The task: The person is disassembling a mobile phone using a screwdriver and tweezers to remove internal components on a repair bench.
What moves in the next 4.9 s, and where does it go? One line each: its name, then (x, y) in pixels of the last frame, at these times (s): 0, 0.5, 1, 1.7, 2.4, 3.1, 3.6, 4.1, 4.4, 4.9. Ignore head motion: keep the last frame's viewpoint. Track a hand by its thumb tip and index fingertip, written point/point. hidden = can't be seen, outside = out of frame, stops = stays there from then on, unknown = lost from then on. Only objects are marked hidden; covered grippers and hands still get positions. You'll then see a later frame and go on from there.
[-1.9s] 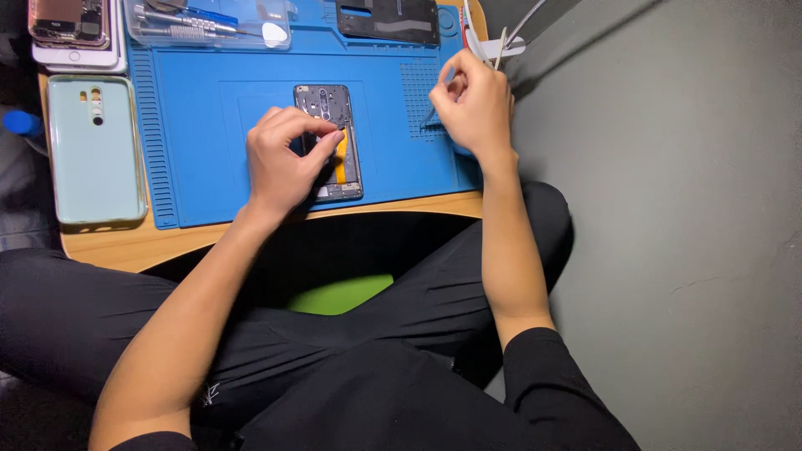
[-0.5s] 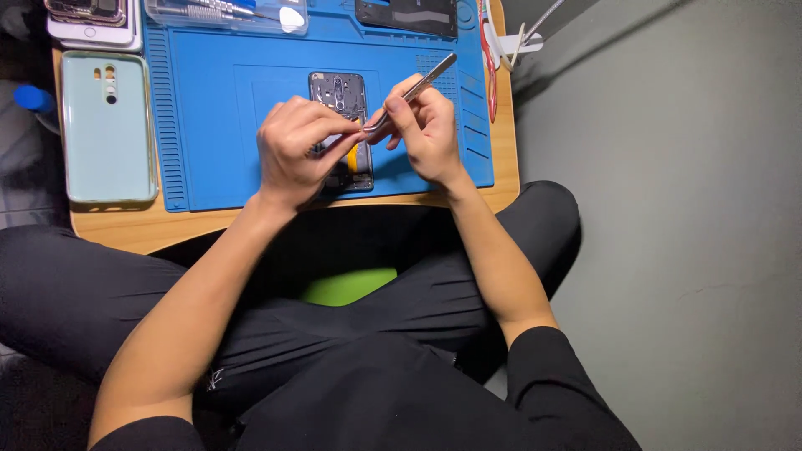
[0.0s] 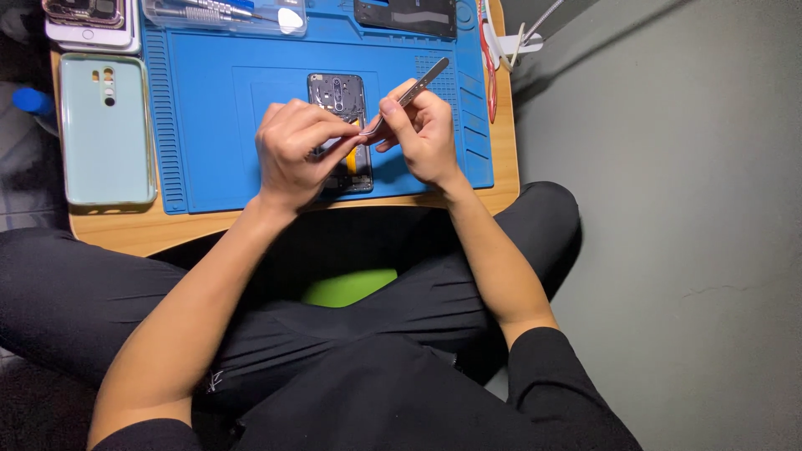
curved metal tweezers: (410, 95) (408, 96) (406, 97) (372, 28) (346, 15) (346, 14) (345, 13) (352, 12) (400, 33) (457, 79)
left hand: (365, 130)/(354, 134) (365, 131)/(354, 132) (365, 130)/(351, 130) (351, 133)/(333, 95) (349, 133)/(332, 98) (349, 134)/(332, 98) (349, 133)/(332, 98) (348, 132)/(331, 97) (350, 133)/(334, 95) (352, 134)/(340, 92)
right hand: (384, 102)/(381, 111) (381, 102)/(378, 112) (381, 105)/(378, 113) (352, 28)/(348, 33) (328, 12)/(327, 20) (328, 13)/(329, 25) (327, 12)/(329, 23) (334, 11)/(334, 23) (386, 33)/(389, 17) (454, 79)/(461, 56)

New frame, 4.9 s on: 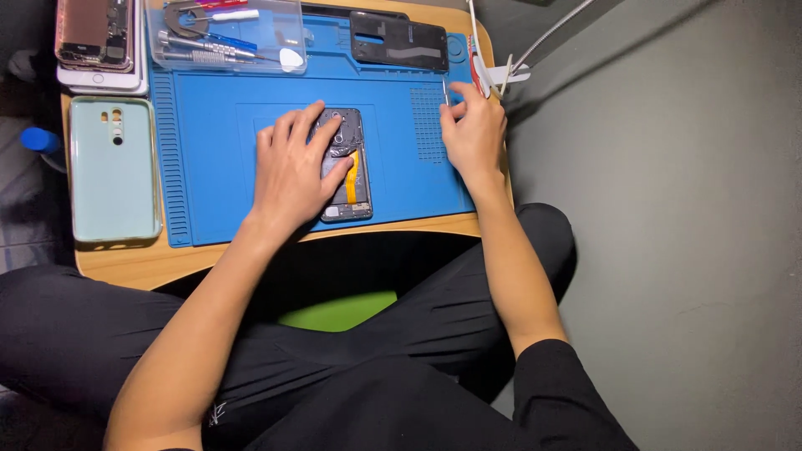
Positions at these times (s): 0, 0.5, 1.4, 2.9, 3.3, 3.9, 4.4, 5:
small blue screwdriver: (224, 40) (224, 40) (221, 46) (373, 102) stops
right hand: (445, 104)/(450, 83) (442, 101)/(441, 92) (255, 50)/(258, 51) (365, 114)/(381, 89) (364, 115)/(378, 91) (363, 116)/(377, 92) (360, 113)/(377, 91) (364, 106)/(375, 98)

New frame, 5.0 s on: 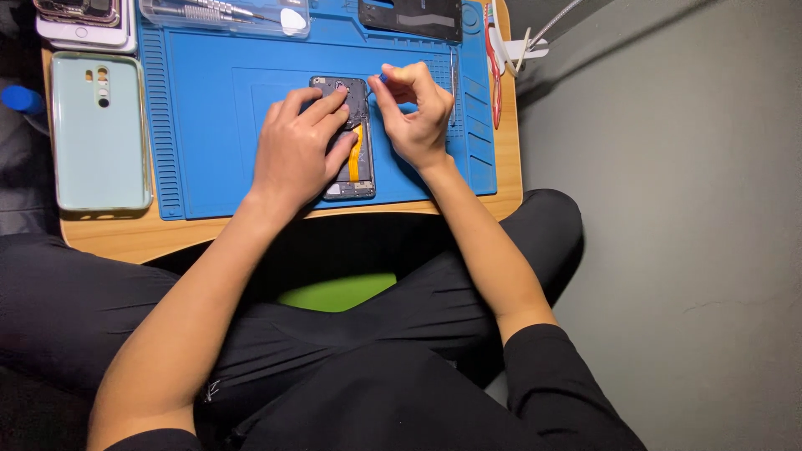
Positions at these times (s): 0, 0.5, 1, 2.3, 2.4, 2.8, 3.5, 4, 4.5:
right hand: (372, 82)/(384, 73) (372, 85)/(375, 68) (370, 80)/(372, 67) (374, 78)/(374, 59) (379, 79)/(375, 55) (376, 83)/(369, 60) (380, 80)/(374, 58) (377, 81)/(378, 55) (387, 82)/(403, 51)

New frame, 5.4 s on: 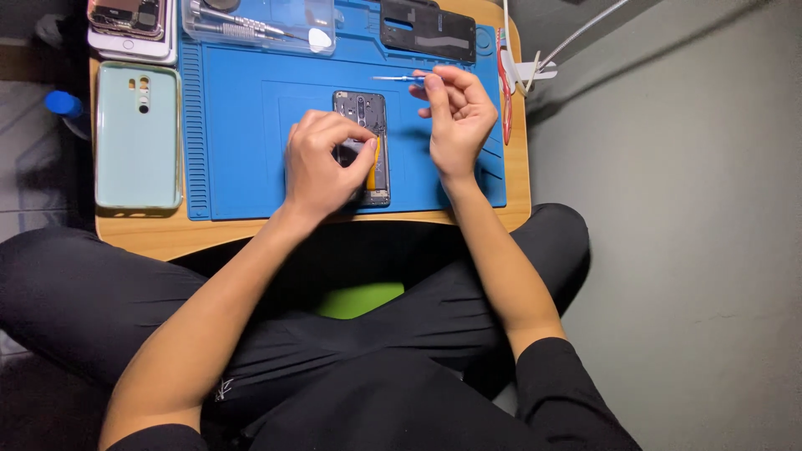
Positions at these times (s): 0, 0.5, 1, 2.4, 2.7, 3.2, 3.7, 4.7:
curved metal tweezers: (476, 85) (476, 85) (476, 85) (443, 108) (444, 97) (443, 134) (434, 137) (451, 105)
small blue screwdriver: (411, 79) (295, 17) outside (261, 6) stops
left hand: (373, 140)/(372, 146) (376, 141)/(370, 146) (373, 131)/(366, 136) (382, 135)/(379, 134) (382, 132)/(378, 131) (380, 120)/(377, 122) (381, 120)/(375, 122) (374, 130)/(363, 98)
right hand: (430, 79)/(433, 72) (312, 22)/(308, 17) (286, 21)/(281, 14) (448, 105)/(444, 98) (433, 97)/(441, 89) (410, 131)/(418, 126) (408, 134)/(409, 134) (411, 100)/(413, 100)

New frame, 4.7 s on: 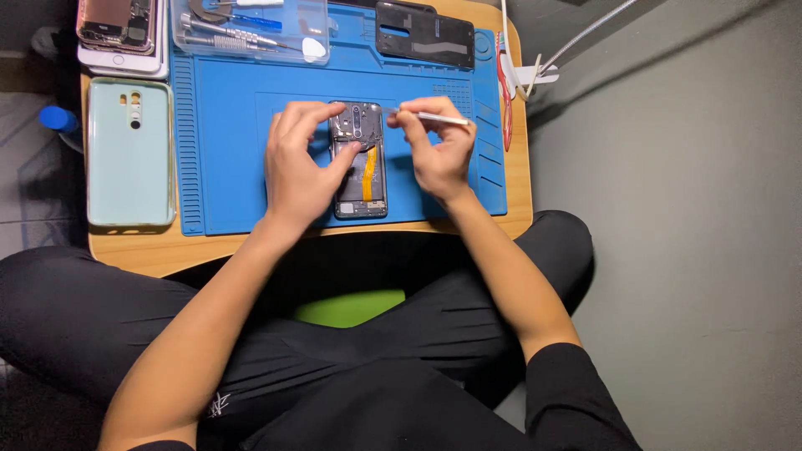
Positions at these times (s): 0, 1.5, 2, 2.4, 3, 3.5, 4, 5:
curved metal tweezers: (432, 116) (358, 46) (357, 47) (390, 53) (419, 132) (381, 139) (379, 143) (409, 136)
left hand: (359, 143)/(345, 111) (351, 152)/(337, 119) (351, 152)/(337, 119) (353, 153)/(337, 117) (352, 147)/(347, 146) (349, 136)/(342, 138) (359, 156)/(334, 110) (344, 133)/(344, 128)
right hand: (393, 112)/(395, 112) (347, 46)/(347, 50) (345, 47)/(345, 49) (375, 52)/(375, 52) (411, 125)/(399, 124) (357, 139)/(364, 135) (362, 136)/(365, 137) (383, 124)/(395, 121)

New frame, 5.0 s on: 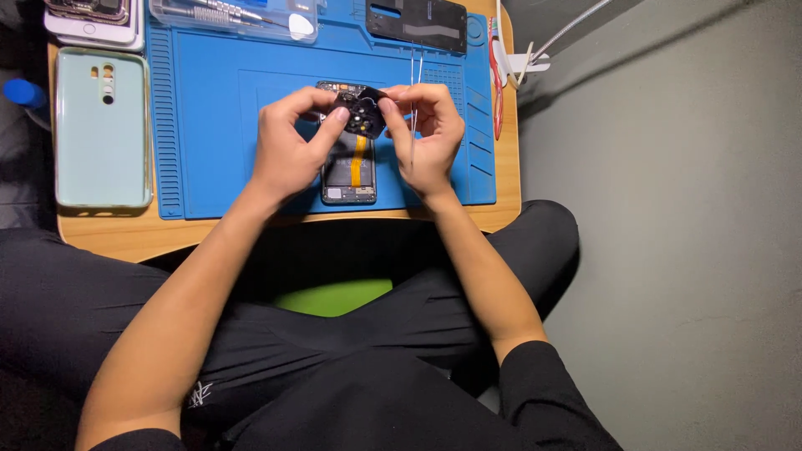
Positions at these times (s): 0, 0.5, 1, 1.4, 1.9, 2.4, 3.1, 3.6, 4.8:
curved metal tweezers: (415, 113) (415, 110) (484, 37) (472, 1) (449, 15) (446, 29) (443, 35) (486, 55) (462, 80)
black motherboard cover: (358, 111) (355, 120) (439, 22) (440, 11) (426, 13) (427, 10) (422, 12) (432, 18) (432, 18)
left hand: (343, 111)/(343, 106) (339, 112)/(345, 106) (354, 135)/(346, 93) (355, 139)/(345, 98) (354, 138)/(344, 100) (354, 137)/(344, 100) (355, 138)/(343, 103) (353, 137)/(344, 98) (359, 146)/(349, 107)
right hand: (384, 103)/(397, 100) (382, 114)/(401, 100) (464, 18)/(474, 18) outside (458, 8)/(448, 3) (432, 29)/(438, 26) (438, 32)/(434, 27) (481, 43)/(472, 32) (461, 79)/(466, 71)

